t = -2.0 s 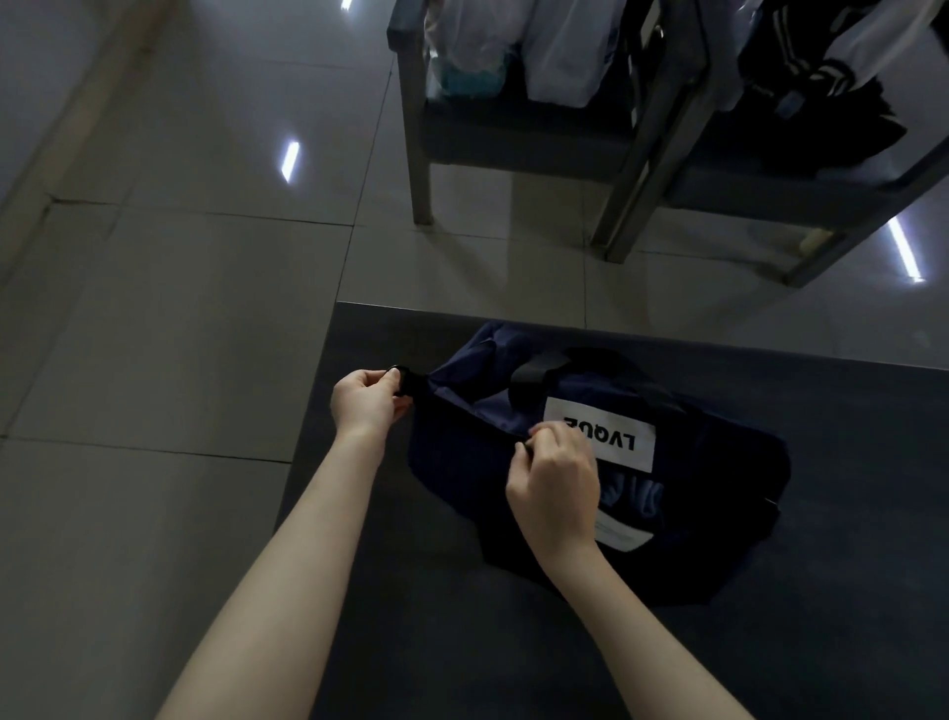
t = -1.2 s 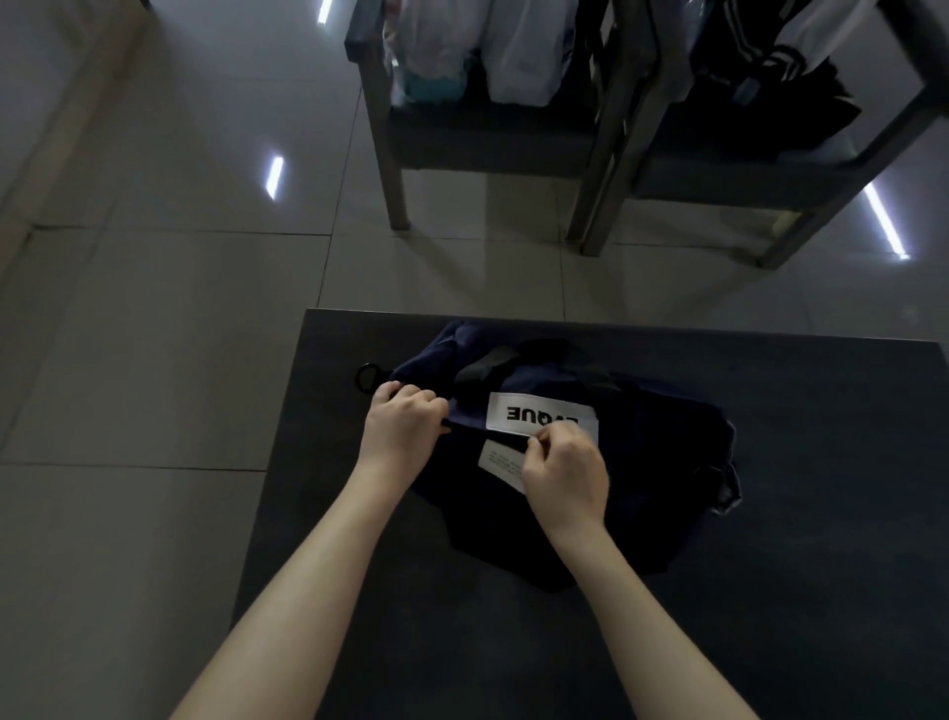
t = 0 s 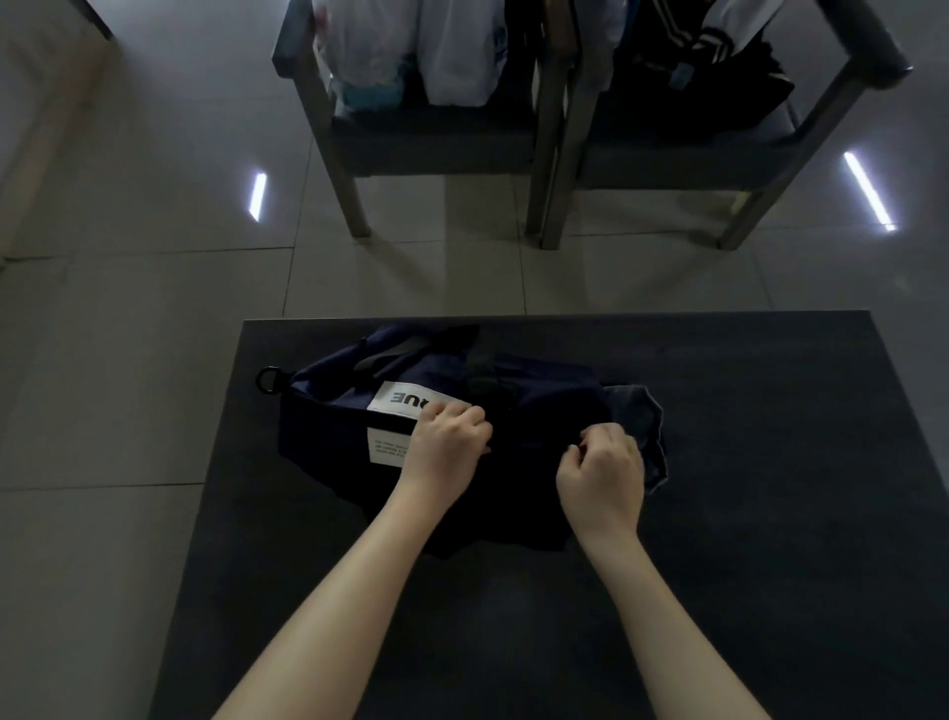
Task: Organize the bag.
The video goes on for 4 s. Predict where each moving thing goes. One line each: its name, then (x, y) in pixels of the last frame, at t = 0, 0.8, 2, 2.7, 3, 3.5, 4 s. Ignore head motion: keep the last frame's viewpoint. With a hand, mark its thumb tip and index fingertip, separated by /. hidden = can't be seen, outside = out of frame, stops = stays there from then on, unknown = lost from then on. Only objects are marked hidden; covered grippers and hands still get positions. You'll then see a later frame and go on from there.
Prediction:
navy duffel bag with white labels: (467, 438) (470, 445) (474, 440) (514, 468) (539, 493) (524, 508) (540, 511)
left hand: (473, 473)/(476, 458) (585, 487)/(565, 442) (596, 507)/(557, 505) (579, 514)/(575, 524) (619, 553)/(616, 562) (626, 609)/(594, 571) (603, 602)/(611, 596)
right hand: (575, 450)/(577, 445) (631, 456)/(622, 449) (647, 471)/(663, 455) (621, 519)/(610, 508) (624, 571)/(613, 556) (634, 589)/(623, 585) (686, 557)/(684, 522)

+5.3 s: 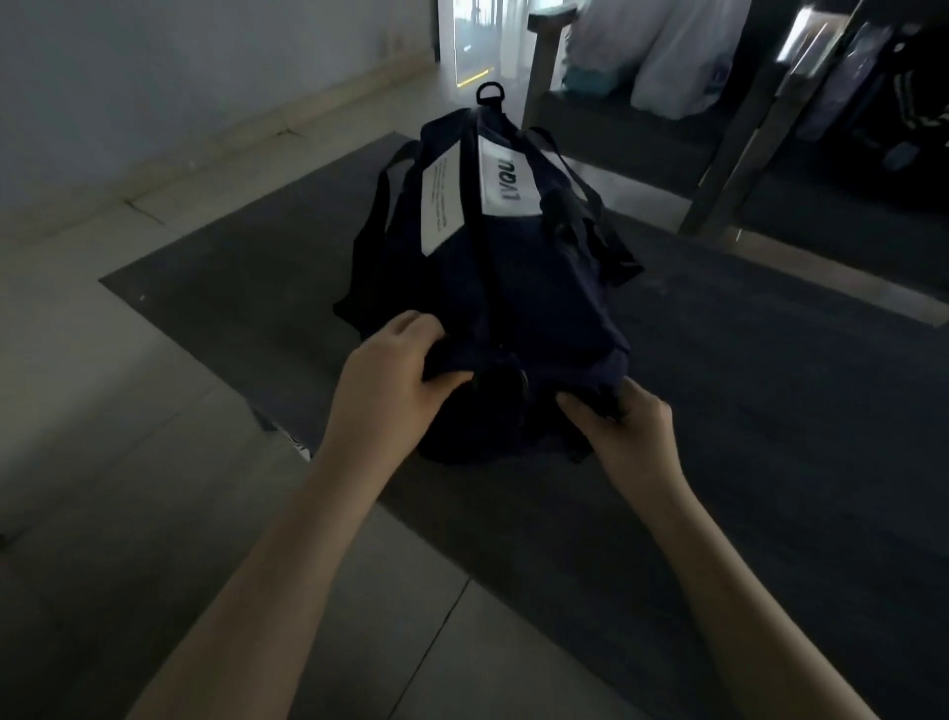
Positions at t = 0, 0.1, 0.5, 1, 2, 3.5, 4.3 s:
navy duffel bag with white labels: (494, 290) (494, 303) (500, 346) (506, 336) (513, 342) (521, 370) (549, 370)
left hand: (462, 363)/(442, 359) (453, 359)/(439, 361) (484, 401)/(441, 344) (513, 393)/(474, 345) (531, 398)/(475, 332) (646, 325)/(591, 341) (736, 339)/(708, 333)
right hand: (561, 396)/(574, 399) (562, 422)/(580, 403) (612, 456)/(623, 473) (623, 485)/(622, 480) (641, 460)/(622, 470) (632, 396)/(621, 387) (651, 415)/(650, 390)

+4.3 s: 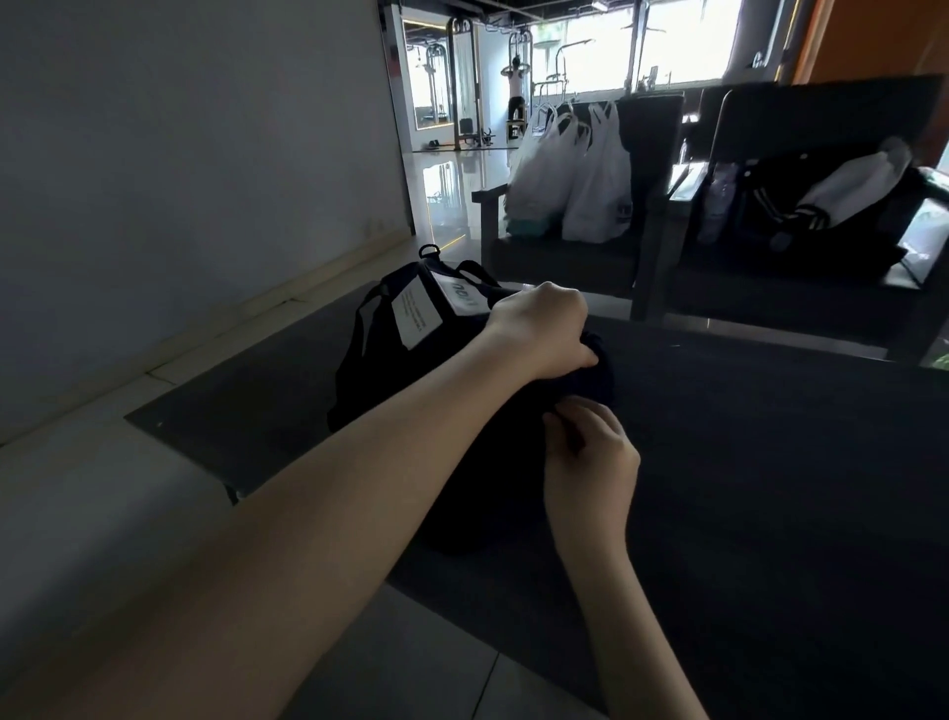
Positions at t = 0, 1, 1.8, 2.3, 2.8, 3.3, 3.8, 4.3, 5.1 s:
navy duffel bag with white labels: (472, 393) (462, 382) (453, 392) (453, 390) (458, 393) (461, 394) (451, 396) (448, 396) (454, 403)
left hand: (598, 349)/(567, 342) (549, 403)/(542, 402) (529, 412)/(508, 418) (531, 430)/(506, 429) (514, 419)/(497, 423) (473, 411)/(469, 435) (458, 415)/(460, 438) (452, 406)/(454, 421) (415, 503)/(414, 515)
right hand: (554, 416)/(551, 399) (567, 403)/(552, 396) (570, 392)/(577, 407) (580, 396)/(591, 415) (590, 392)/(597, 406) (590, 388)/(602, 402) (499, 458)/(478, 404) (486, 407)/(480, 402) (506, 413)/(492, 392)

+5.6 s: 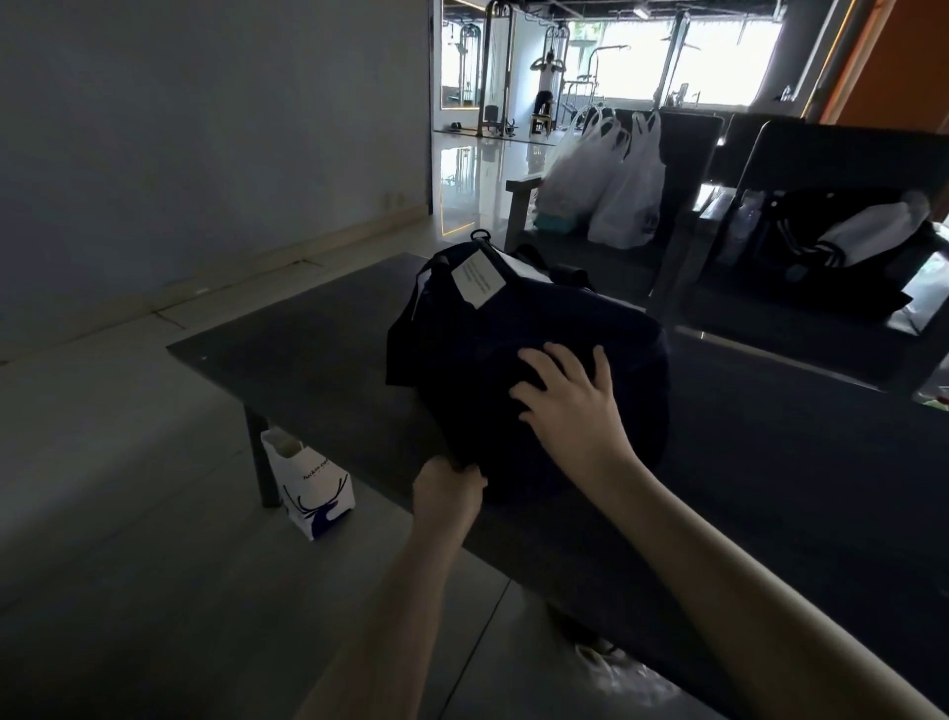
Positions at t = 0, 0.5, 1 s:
left hand: (470, 470)/(474, 476) (488, 490)/(464, 492) (444, 460)/(455, 484)
right hand: (536, 432)/(527, 405) (556, 424)/(547, 403) (536, 429)/(527, 386)

